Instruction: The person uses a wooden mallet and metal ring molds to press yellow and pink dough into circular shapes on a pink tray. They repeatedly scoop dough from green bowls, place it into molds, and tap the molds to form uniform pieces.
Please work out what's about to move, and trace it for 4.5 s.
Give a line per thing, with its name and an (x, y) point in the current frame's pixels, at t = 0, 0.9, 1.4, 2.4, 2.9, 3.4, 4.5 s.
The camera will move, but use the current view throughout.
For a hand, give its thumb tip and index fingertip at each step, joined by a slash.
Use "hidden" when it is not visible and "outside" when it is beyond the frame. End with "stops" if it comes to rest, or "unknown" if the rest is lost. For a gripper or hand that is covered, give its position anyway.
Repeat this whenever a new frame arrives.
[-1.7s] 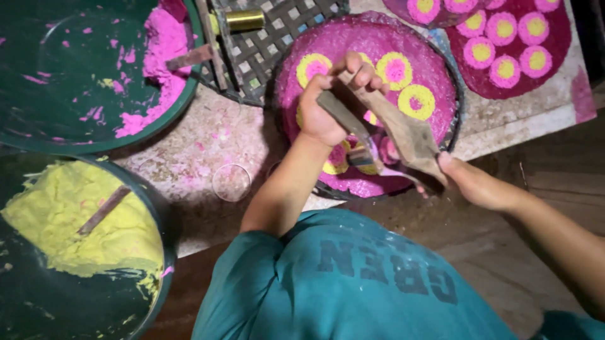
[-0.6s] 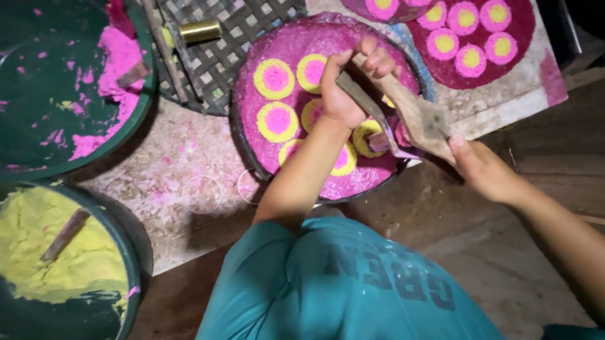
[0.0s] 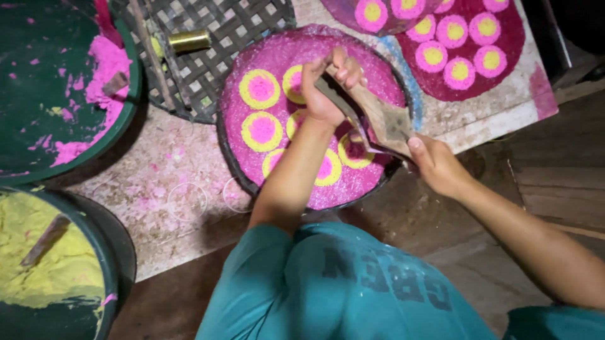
wooden hinged dough press: (380, 118) (381, 81) outside (225, 5) stops
pink sheet with nine yellow-rimmed dough rounds: (312, 118) (312, 118) (312, 118) (312, 118) (294, 120) (297, 128) (320, 140)
left hand: (321, 60)/(338, 66) (322, 17)/(342, 28) (189, 171)/(198, 159) (221, 107)/(213, 98) (221, 102)/(216, 91) (221, 119)/(211, 101) (242, 129)/(243, 120)
right hand: (418, 139)/(413, 156) (416, 96)/(413, 111) outside (410, 114)/(418, 105) (379, 121)/(388, 121) (376, 122)/(389, 108) (402, 120)/(403, 116)

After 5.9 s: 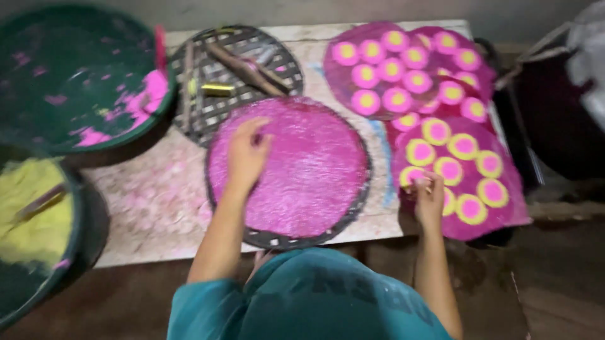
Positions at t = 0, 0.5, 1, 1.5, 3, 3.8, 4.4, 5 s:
wooden hinged dough press: (248, 69) (248, 69) (248, 69) (248, 69) (243, 75) (230, 229) (222, 268) (37, 100)
pink sheet with nine yellow-rimmed dough rounds: (456, 174) (421, 180) stops
round woven tray with pink liner: (289, 173) (335, 160) (391, 182) (300, 173) (289, 169) stops
small light blue plastic container: hidden (233, 181) (271, 181) hidden hidden hidden hidden hidden
thin ring mold: hidden (98, 208) (98, 208) (98, 208) (123, 202) (244, 172) stops
red plastic spatula: (161, 51) (161, 51) (161, 51) (161, 51) (161, 51) (161, 51) (161, 51) (150, 58)
left hand: (267, 141)/(265, 126) (194, 180)/(206, 174) (246, 187)/(246, 164) (223, 172)/(223, 154) (114, 201)/(110, 200) (182, 264)/(213, 247) (153, 241)/(163, 233) outside/(18, 126)
right hand: (419, 177)/(423, 170) (391, 196)/(399, 184) (414, 263)/(428, 253) (349, 213)/(362, 195) (247, 80)/(251, 63) (235, 249)/(252, 225) (215, 324)/(246, 289) (7, 78)/outside

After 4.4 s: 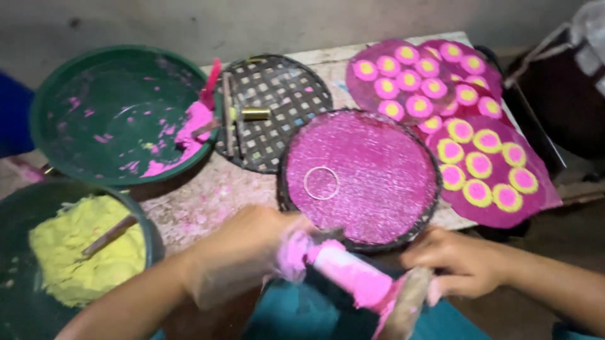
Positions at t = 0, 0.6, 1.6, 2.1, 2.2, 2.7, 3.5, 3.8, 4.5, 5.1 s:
wooden hinged dough press: (345, 274) (87, 140) (33, 102) (33, 102) (35, 102) (31, 105) (45, 107) (40, 107) (34, 107) (36, 111)
red plastic spatula: (212, 83) (203, 92) (261, 100) (271, 129) (270, 134) (262, 161) (263, 119) (276, 127) (219, 169) (245, 144)
left hand: (294, 249)/(299, 241) (113, 172)/(128, 163) (59, 123)/(42, 114) (62, 118)/(47, 112) (64, 117)/(50, 112) (66, 118)/(53, 114) (67, 120)/(52, 117) (65, 119)/(54, 118) (65, 121)/(52, 117) (67, 123)/(55, 122)
right hand: (428, 302)/(425, 273) (169, 107)/(137, 82) (224, 97)/(230, 95) (210, 119)/(208, 132) (214, 127)/(213, 138) (215, 158)/(216, 160) (205, 111)/(210, 113) (214, 130)/(215, 132) (164, 158)/(162, 163) (193, 138)/(192, 145)

